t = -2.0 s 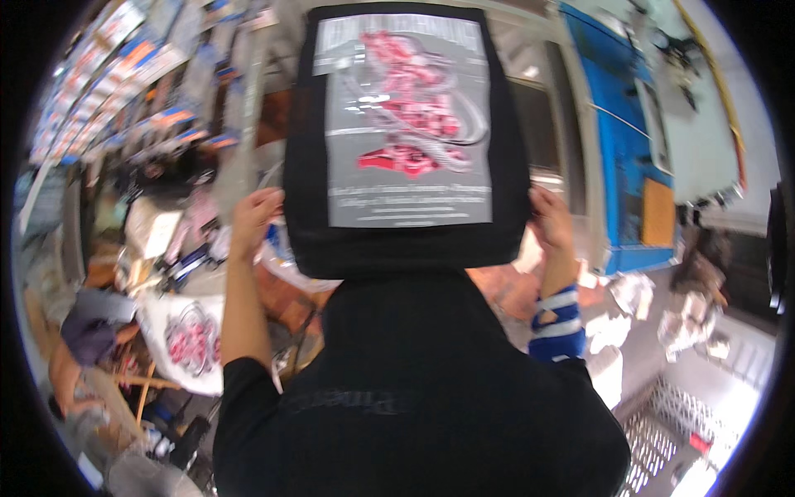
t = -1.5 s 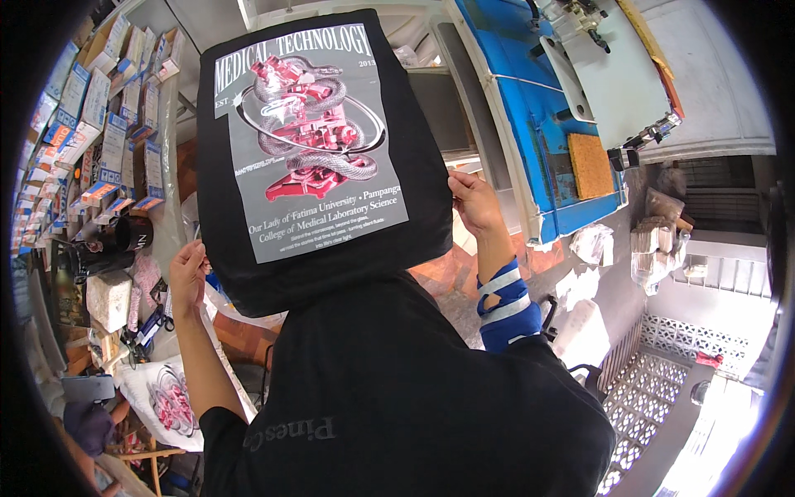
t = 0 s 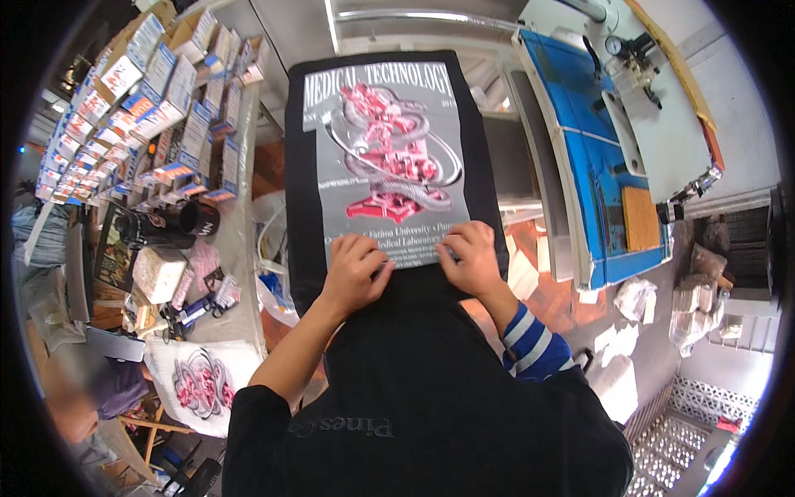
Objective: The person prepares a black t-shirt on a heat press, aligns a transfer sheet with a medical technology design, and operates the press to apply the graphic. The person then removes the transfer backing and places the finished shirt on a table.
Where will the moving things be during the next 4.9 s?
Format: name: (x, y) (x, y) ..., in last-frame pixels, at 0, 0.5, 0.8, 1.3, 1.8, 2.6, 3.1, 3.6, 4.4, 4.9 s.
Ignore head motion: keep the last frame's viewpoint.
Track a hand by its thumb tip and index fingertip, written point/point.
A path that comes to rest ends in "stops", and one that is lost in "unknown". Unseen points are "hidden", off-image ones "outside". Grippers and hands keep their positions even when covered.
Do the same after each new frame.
blue sliding heat press head: (615, 143) (615, 143) (615, 143) (615, 143) (618, 139) (444, 151) (360, 216) stops
left hand: (383, 263)/(379, 258) (336, 244)/(332, 229) (336, 245)/(332, 229) (337, 244)/(333, 229) (337, 243)/(332, 227) (271, 304)/(265, 297) (315, 380)/(314, 378) (421, 467)/(418, 467) (460, 489)/outside (462, 489)/outside
right hand: (443, 247)/(447, 243) (459, 238)/(463, 219) (459, 239)/(463, 221) (466, 234)/(472, 213) (658, 197)/(659, 208) (439, 227)/(531, 156) (402, 208)/(471, 144) (340, 471)/(327, 472) outside outside

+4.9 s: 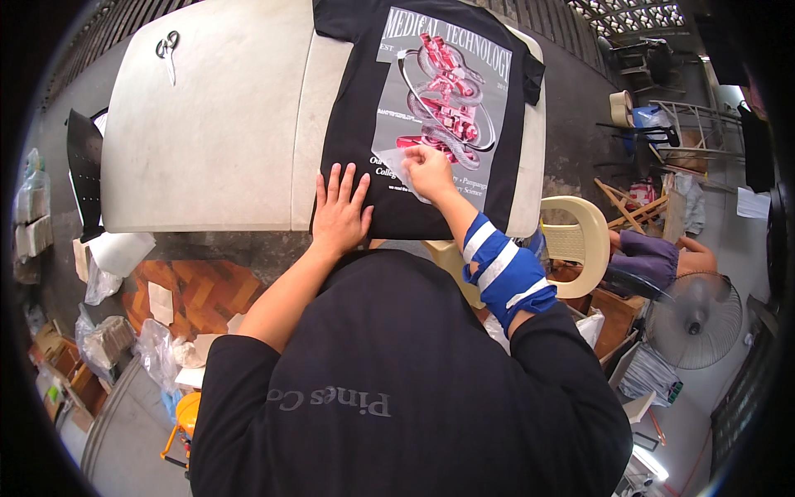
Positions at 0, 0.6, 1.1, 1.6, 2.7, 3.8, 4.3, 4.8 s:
black t-shirt: (429, 118) (429, 111) (425, 112) (422, 112) (401, 62) hidden (455, 118) (425, 109)
translucent transfer backing film: (440, 109) (443, 107) (467, 86) (558, 151) (450, 394) (457, 417) hidden hidden
right hand: (405, 161)/(404, 153) (474, 94)/(471, 88) (537, 70)/(536, 65) (598, 243)/(602, 239) (421, 392)/(416, 389) (453, 406)/(455, 402) (455, 402)/(457, 404) (373, 352)/(372, 348)

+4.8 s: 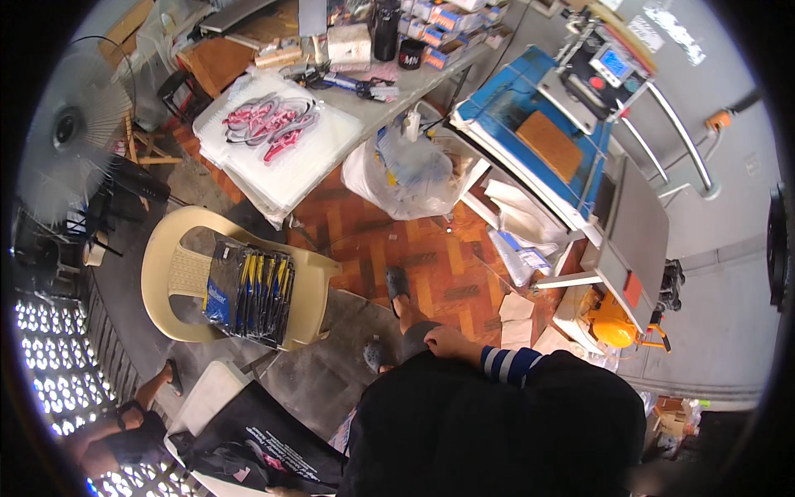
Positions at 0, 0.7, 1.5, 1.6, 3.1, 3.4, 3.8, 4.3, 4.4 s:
black t-shirt: (263, 450) (451, 384) (643, 347) (623, 350) (606, 321) (602, 319) (605, 320) (674, 292) (700, 262)
left hand: (227, 414)/(225, 413) (478, 440)/(476, 440) (640, 329)/(645, 322) (644, 340)/(648, 326) (620, 303)/(621, 296) (614, 301)/(615, 293) (618, 299)/(614, 288) (663, 220)/(675, 214) (678, 168)/(681, 162)
right hand: (429, 339)/(426, 339) (468, 401)/(446, 388) (658, 381)/(663, 372) (631, 388)/(620, 378) (626, 314)/(627, 313) (624, 314)/(625, 313) (625, 319)/(628, 317) (709, 331)/(712, 326) (726, 303)/(727, 303)

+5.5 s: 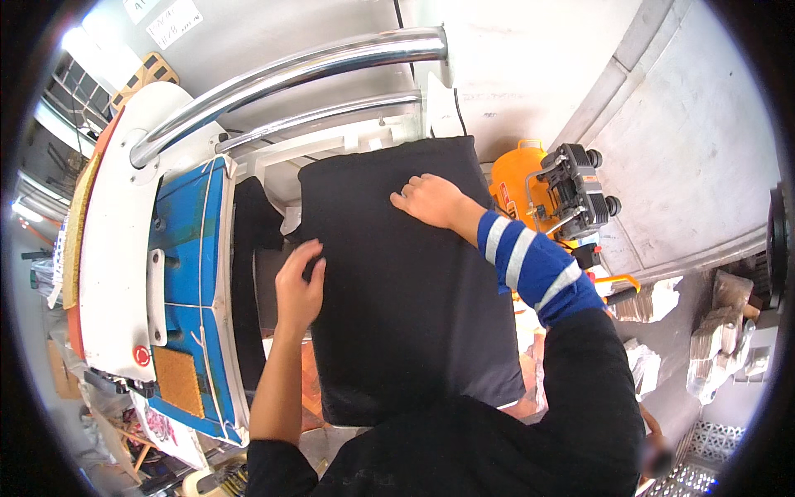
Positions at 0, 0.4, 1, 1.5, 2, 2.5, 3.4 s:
black t-shirt: (248, 280) (248, 280) (248, 280) (248, 280) (248, 280) (248, 280) (180, 351)
blue sliding heat press head: (161, 286) (161, 286) (161, 286) (164, 290) (208, 358) (360, 257) (351, 302)
left hand: (319, 262)/(317, 248) (164, 408)/(160, 398) (151, 398)/(135, 388) (161, 356)/(144, 351) (295, 490)/(295, 478) (224, 389)/(234, 391) (180, 373)/(184, 379)
right hand: (414, 206)/(400, 198) (410, 202)/(391, 195) (556, 239)/(552, 247) (537, 356)/(540, 361) outside (353, 361)/(433, 324) (324, 378)/(390, 407)

